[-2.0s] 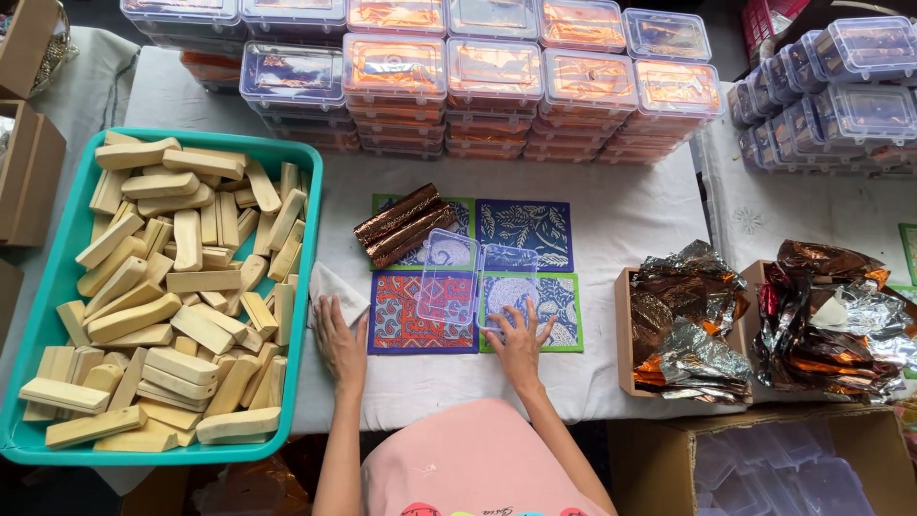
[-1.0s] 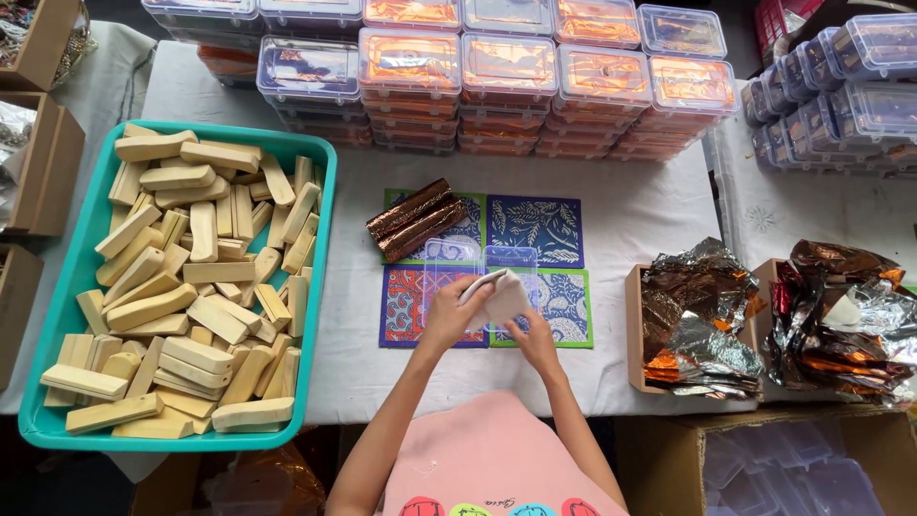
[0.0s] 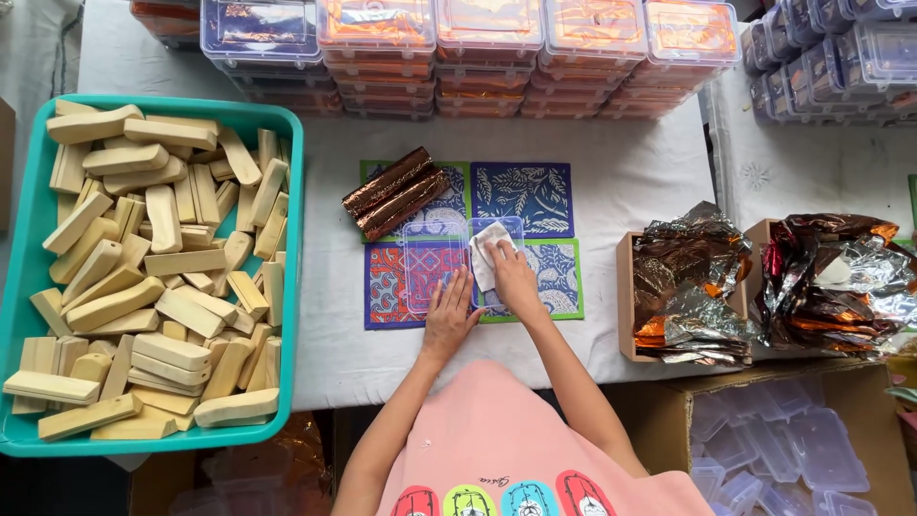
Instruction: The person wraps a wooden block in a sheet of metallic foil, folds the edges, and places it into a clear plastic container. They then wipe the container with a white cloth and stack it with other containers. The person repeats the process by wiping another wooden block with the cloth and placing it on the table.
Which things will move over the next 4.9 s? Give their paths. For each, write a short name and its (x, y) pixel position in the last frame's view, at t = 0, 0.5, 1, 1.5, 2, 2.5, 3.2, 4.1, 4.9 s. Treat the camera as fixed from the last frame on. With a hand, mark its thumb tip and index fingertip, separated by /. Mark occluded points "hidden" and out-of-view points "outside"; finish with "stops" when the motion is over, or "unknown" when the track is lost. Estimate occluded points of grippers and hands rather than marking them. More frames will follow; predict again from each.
white cloth: (491, 254) (484, 267) (496, 251) (495, 241) (485, 288) (485, 240) (485, 284) (500, 245) (480, 257)
right hand: (499, 270)/(487, 244) (487, 270)/(475, 262) (485, 268)/(476, 267) (495, 260)/(485, 237) (494, 291)/(483, 295) (483, 254)/(476, 241) (496, 290)/(478, 293) (497, 262)/(493, 241) (484, 262)/(476, 261)

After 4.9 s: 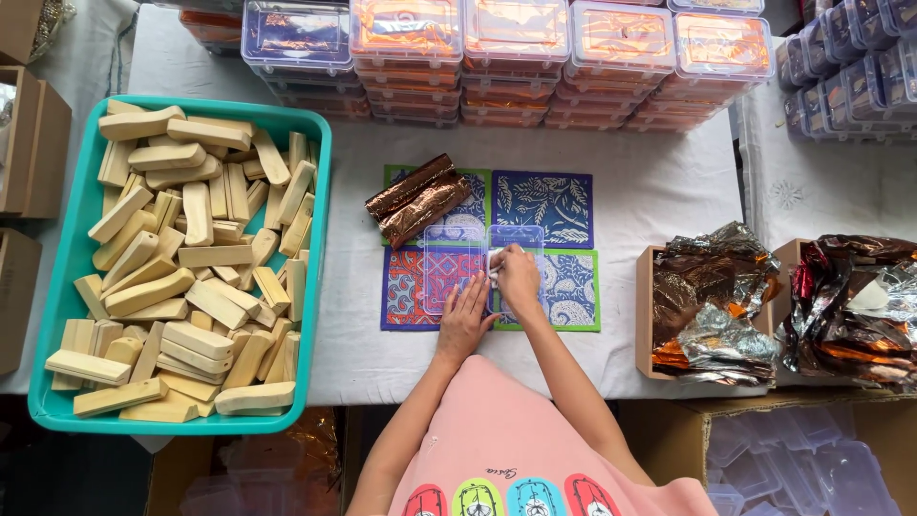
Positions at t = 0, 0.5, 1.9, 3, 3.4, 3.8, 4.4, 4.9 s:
white cloth: (497, 262) (503, 278) (614, 249) stops
copper foil-wrapped block: (426, 209) (426, 209) (430, 203) (430, 201) (447, 178) (503, 256) (507, 275) (506, 284)
left hand: (499, 315)/(486, 278) (500, 315)/(486, 277) (433, 214)/(411, 180) (438, 212)/(420, 190) (448, 200)/(433, 169) (511, 259)/(493, 239) (501, 273)/(502, 262) (504, 283)/(504, 269)
right hand: (501, 268)/(493, 266) (507, 283)/(496, 282) (538, 299)/(528, 270) (535, 291)/(525, 266) (535, 289)/(532, 262) (513, 279)/(525, 252) (520, 289)/(523, 264) (510, 294)/(509, 274)

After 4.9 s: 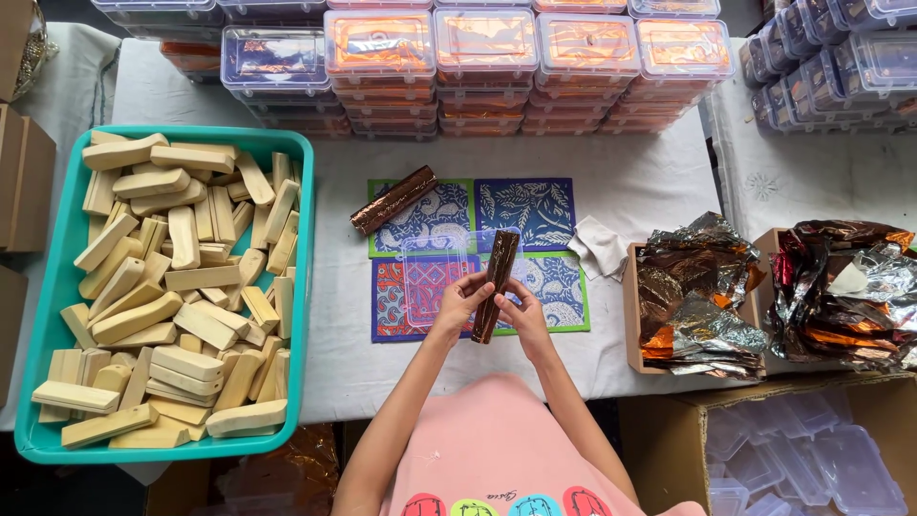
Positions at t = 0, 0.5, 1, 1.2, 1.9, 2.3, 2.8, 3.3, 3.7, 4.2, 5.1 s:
copper foil-wrapped block: (494, 287) (491, 284) (487, 285) (485, 283) (484, 280) (486, 280) (480, 280) stops
left hand: (492, 286)/(491, 273) (495, 282)/(481, 264) (494, 282)/(474, 270) (495, 281)/(470, 268) (482, 282)/(466, 263) (476, 276)/(466, 262) (477, 285)/(474, 266) (481, 300)/(479, 271) (484, 309)/(489, 272) (482, 305)/(493, 267) (485, 309)/(491, 258)

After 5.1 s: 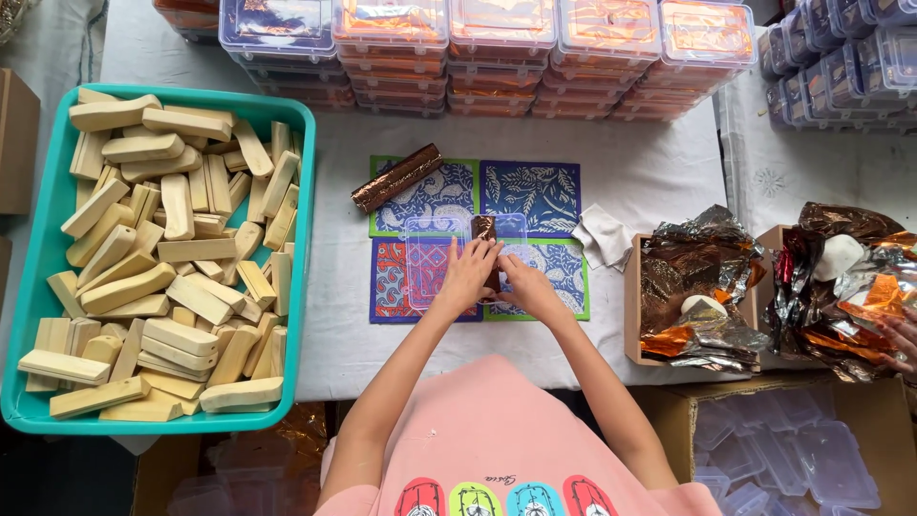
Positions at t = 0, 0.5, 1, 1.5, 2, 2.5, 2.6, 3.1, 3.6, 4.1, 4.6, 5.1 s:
copper foil-wrapped block: (397, 178) (397, 178) (405, 163) (408, 163) (482, 232) (496, 247) (499, 251) (503, 256) (503, 262) (500, 263) (494, 255) (513, 244)
left hand: (490, 293)/(501, 241) (486, 293)/(489, 239) (407, 183)/(400, 162) (409, 180)/(396, 155) (483, 236)/(473, 213) (500, 256)/(490, 234) (501, 260)/(489, 237) (504, 265)/(490, 240) (502, 263)/(494, 248) (500, 264)/(493, 249) (503, 263)/(485, 243) (513, 256)/(504, 235)
right hand: (500, 295)/(499, 259) (496, 256)/(494, 248) (528, 290)/(532, 270) (535, 283)/(537, 265) (500, 246)/(504, 222) (512, 256)/(508, 253) (518, 253)/(514, 249) (514, 258)/(516, 250) (516, 259)/(527, 250) (511, 260)/(510, 249) (498, 274)/(508, 253) (512, 264)/(522, 242)

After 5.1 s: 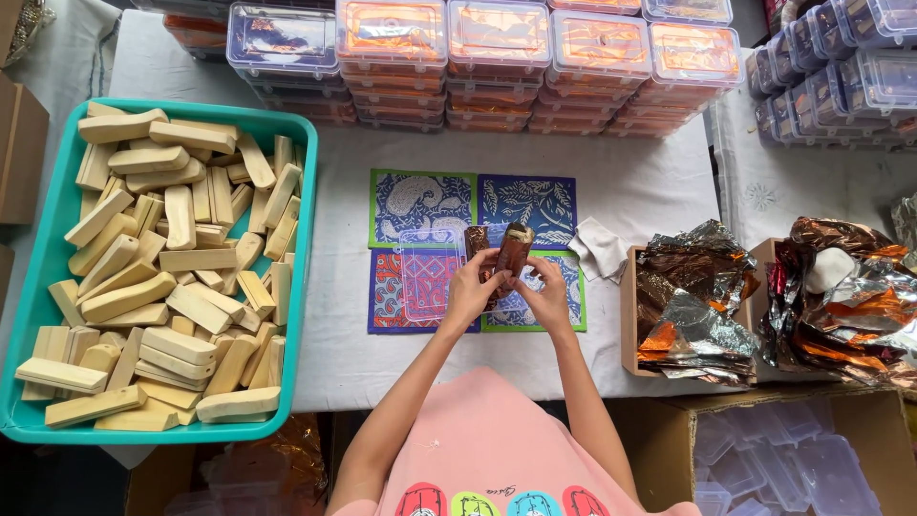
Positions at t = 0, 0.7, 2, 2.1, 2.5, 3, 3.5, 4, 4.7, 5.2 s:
copper foil-wrapped block: (510, 261) (508, 276) (505, 276) (507, 276) (506, 275) (506, 276) (488, 266) stops
left hand: (510, 273)/(501, 252) (502, 285)/(493, 274) (502, 289)/(499, 259) (502, 291)/(493, 257) (498, 301)/(498, 273) (498, 305)/(496, 271) (412, 275)/(420, 265) (495, 316)/(496, 283) (490, 311)/(496, 280) (490, 306)/(496, 280)
right hand: (509, 281)/(518, 259) (512, 297)/(529, 265) (504, 297)/(509, 264) (503, 304)/(510, 272) (506, 300)/(512, 266) (511, 280)/(513, 243) (510, 289)/(517, 276) (504, 290)/(507, 271) (501, 290)/(504, 284) (501, 292)/(501, 283)

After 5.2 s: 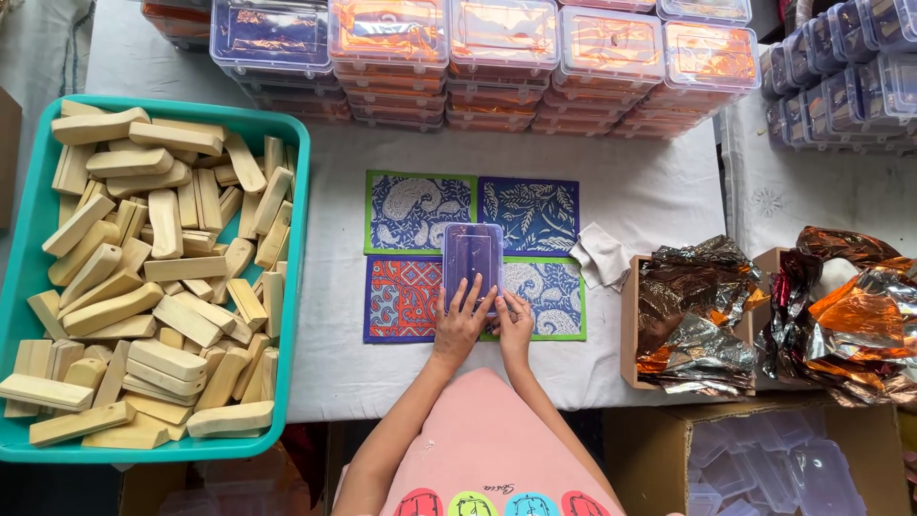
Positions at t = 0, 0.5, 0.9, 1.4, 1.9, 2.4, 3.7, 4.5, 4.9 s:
white cloth: (600, 255) (600, 255) (600, 255) (600, 255) (600, 255) (600, 255) (523, 261) (478, 261) (507, 236)
clear plastic hinged container: (473, 268) (473, 268) (472, 272) (472, 270) (471, 271) (475, 269) (485, 258) stops
left hand: (490, 313)/(496, 288) (490, 313)/(496, 287) (491, 318)/(494, 288) (492, 318)/(493, 289) (491, 318)/(493, 289) (502, 327)/(493, 291) (462, 290)/(436, 249) (458, 286)/(442, 255) (462, 283)/(445, 250)
right hand: (500, 299)/(500, 289) (500, 301)/(498, 298) (501, 266)/(525, 245) (483, 263)/(500, 239) (488, 259)/(500, 238) (492, 259)/(498, 251) (532, 277)/(528, 261) (458, 276)/(460, 244) (477, 242)/(489, 210)

